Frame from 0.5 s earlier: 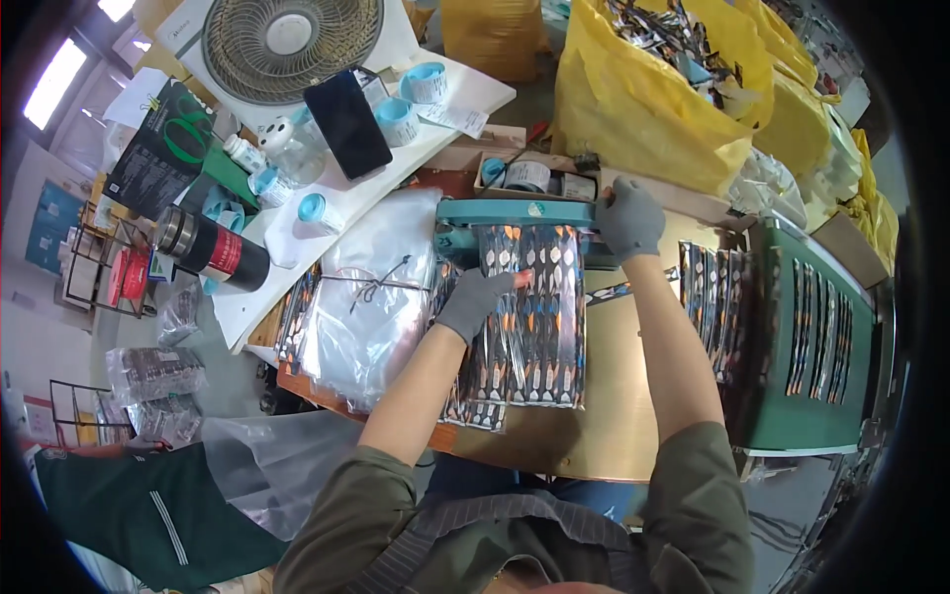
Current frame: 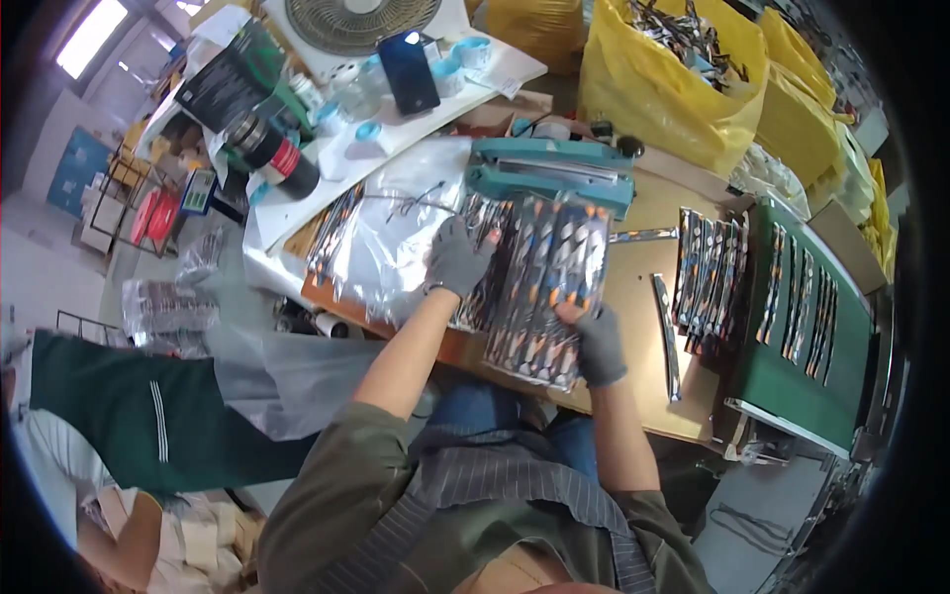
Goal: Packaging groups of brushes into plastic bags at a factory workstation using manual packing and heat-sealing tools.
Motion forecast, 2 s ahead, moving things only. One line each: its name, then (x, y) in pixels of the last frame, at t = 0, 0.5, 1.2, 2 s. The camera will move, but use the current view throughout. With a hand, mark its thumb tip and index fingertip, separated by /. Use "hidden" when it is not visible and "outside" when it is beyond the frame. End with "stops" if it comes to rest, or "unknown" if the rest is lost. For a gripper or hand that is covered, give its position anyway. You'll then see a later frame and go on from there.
clear pack of patterned brushes: (546, 294) (515, 352) (172, 348) hidden
stack of bagged patterned brushes: (478, 264) (506, 376) (175, 367) hidden
large translucent plastic bag: (292, 380) (292, 380) (294, 401) (292, 399)
left hand: (499, 231)/(467, 216) (502, 334)/(491, 327) (265, 400)/(276, 401) (278, 458)/(291, 466)
right hand: (567, 304)/(560, 295) (546, 355)/(521, 339) (176, 367)/(169, 307) (331, 369)/(306, 346)

